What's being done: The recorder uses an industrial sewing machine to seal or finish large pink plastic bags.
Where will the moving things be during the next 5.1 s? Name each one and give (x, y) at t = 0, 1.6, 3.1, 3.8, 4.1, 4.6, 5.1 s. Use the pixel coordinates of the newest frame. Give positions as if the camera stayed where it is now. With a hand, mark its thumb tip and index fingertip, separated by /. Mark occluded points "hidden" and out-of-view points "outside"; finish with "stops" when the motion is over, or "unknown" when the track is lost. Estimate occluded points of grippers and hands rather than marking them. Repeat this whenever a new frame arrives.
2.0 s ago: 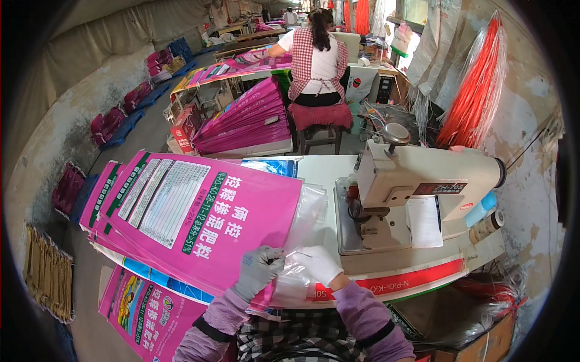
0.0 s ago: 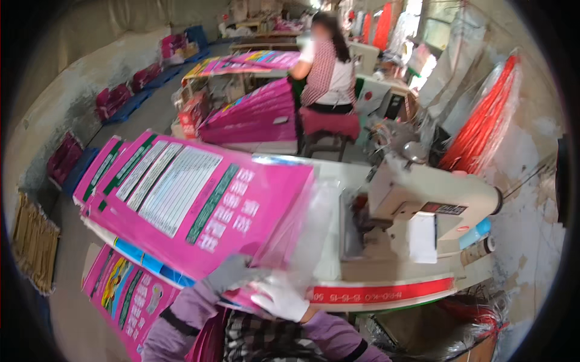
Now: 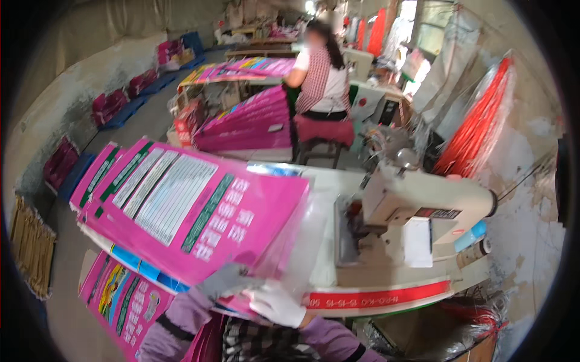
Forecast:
pink printed plastic bag: (199, 213) (158, 236) (260, 217) (258, 228) (265, 220) (270, 206) (252, 218)
left hand: (258, 278)/(252, 282) (98, 248)/(93, 233) (307, 301)/(298, 305) (307, 332)/(306, 328) (307, 256)/(305, 256) (333, 300)/(326, 296) (323, 326)/(334, 321)
right hand: (252, 303)/(245, 291) (212, 313)/(201, 306) (314, 278)/(307, 268) (323, 301)/(336, 281) (320, 301)/(336, 279) (332, 264)/(345, 246) (330, 262)/(333, 257)

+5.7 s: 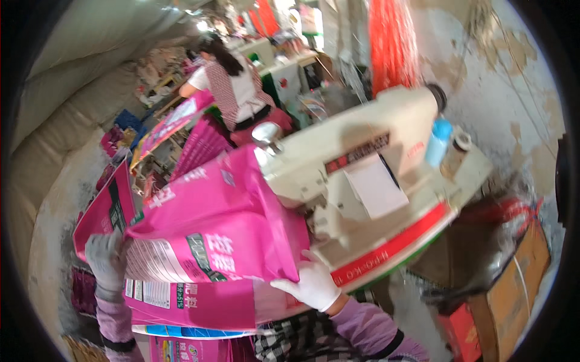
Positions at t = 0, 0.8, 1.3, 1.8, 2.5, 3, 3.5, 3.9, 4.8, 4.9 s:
pink printed plastic bag: (204, 226) (215, 260) (232, 237) (174, 252) (153, 297) (142, 314) outside outside (182, 351) (182, 351)
left hand: (132, 241)/(123, 234) (295, 240)/(291, 225) (188, 286)/(173, 266) (119, 304)/(121, 304) (197, 257)/(184, 246) outside/(195, 361) outside outside outside (214, 356)/(194, 348)
right hand: (273, 280)/(283, 272) (305, 320)/(316, 323) (314, 288)/(317, 285) (259, 281)/(262, 286) (258, 286)/(254, 286) (247, 286)/(239, 269) (223, 343)/(205, 339) (251, 335)/(244, 332) (276, 349)/(271, 348) (285, 358)/(280, 358)

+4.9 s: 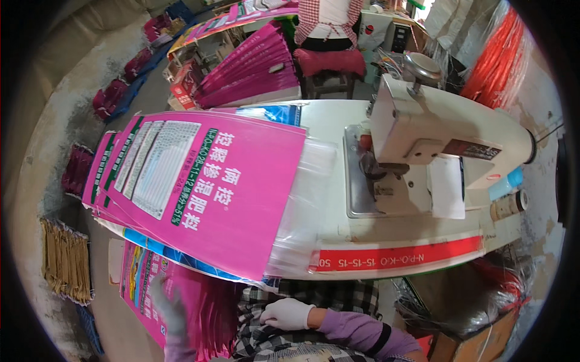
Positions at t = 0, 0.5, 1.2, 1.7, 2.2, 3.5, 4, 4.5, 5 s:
pink printed plastic bag: (199, 181) (198, 180) (201, 183) (200, 180) (196, 181) (188, 200) (186, 207) (222, 180) (302, 196)
left hand: (193, 292)/(174, 279) (281, 227)/(283, 221) (277, 244)/(281, 237) (282, 269)/(283, 260) (234, 246)/(238, 241) (195, 304)/(191, 301) (206, 309)/(200, 306) (242, 117)/(250, 108) (341, 169)/(347, 170)
right hand: (268, 319)/(263, 317) (300, 231)/(301, 229) (282, 238)/(285, 244) (286, 251)/(289, 259) (292, 249)/(302, 245) (299, 201)/(316, 183) (290, 201)/(289, 189) (301, 248)/(295, 236) (366, 284)/(363, 275)

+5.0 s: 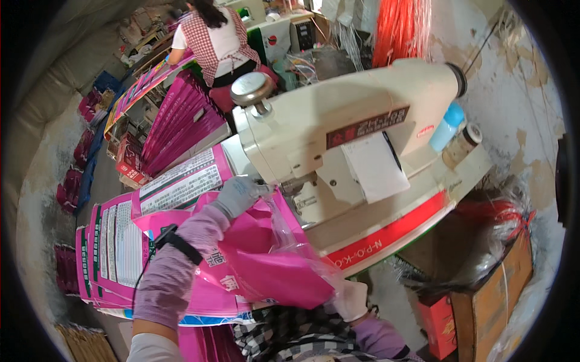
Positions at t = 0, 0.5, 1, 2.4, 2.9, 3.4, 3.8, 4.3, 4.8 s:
pink printed plastic bag: (236, 235) (214, 190) (214, 235) (187, 232) (185, 244) (194, 253) (190, 256) (194, 260) (189, 232)
left hand: (263, 195)/(270, 193) (242, 266)/(238, 260) (281, 290)/(290, 284) (291, 326)/(288, 321) (296, 306)/(301, 295) (87, 277)/(84, 278) (126, 239)/(124, 239) (276, 224)/(271, 207) (148, 283)/(141, 263)
right hand: (331, 290)/(326, 283) (296, 240)/(291, 230) (280, 271)/(273, 255) (280, 263)/(290, 230) (280, 232)/(282, 225) (272, 301)/(279, 289) (276, 328)/(269, 320) (285, 326)/(300, 331) (282, 289)/(285, 277)

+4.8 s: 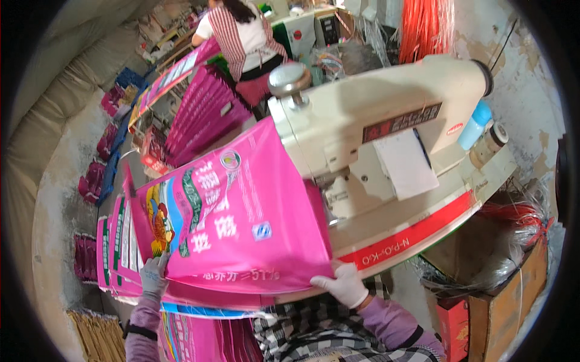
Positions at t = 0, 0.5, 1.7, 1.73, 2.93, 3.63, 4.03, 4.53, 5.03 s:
pink printed plastic bag: (227, 222) (183, 242) (137, 292) (131, 302) (174, 341) stops
pink printed plastic bag: (195, 294) (195, 294) (195, 294) (195, 294) (195, 294) (183, 241) (182, 237) (181, 236) (180, 241)
left hand: (179, 269)/(174, 250) (132, 280)/(124, 260) (176, 355)/(179, 348) (167, 359)/(170, 351) (221, 315)/(199, 303) (264, 269)/(260, 262) (266, 275)/(270, 269) (255, 270)/(258, 270) (244, 269)/(246, 272)
right hand: (313, 281)/(317, 270) (260, 274)/(264, 244) (228, 271)/(218, 259) (224, 274)/(213, 266) (266, 346)/(263, 345) (269, 263)/(271, 247) (261, 261)/(265, 269) (280, 251)/(275, 249) (279, 256)/(289, 254)

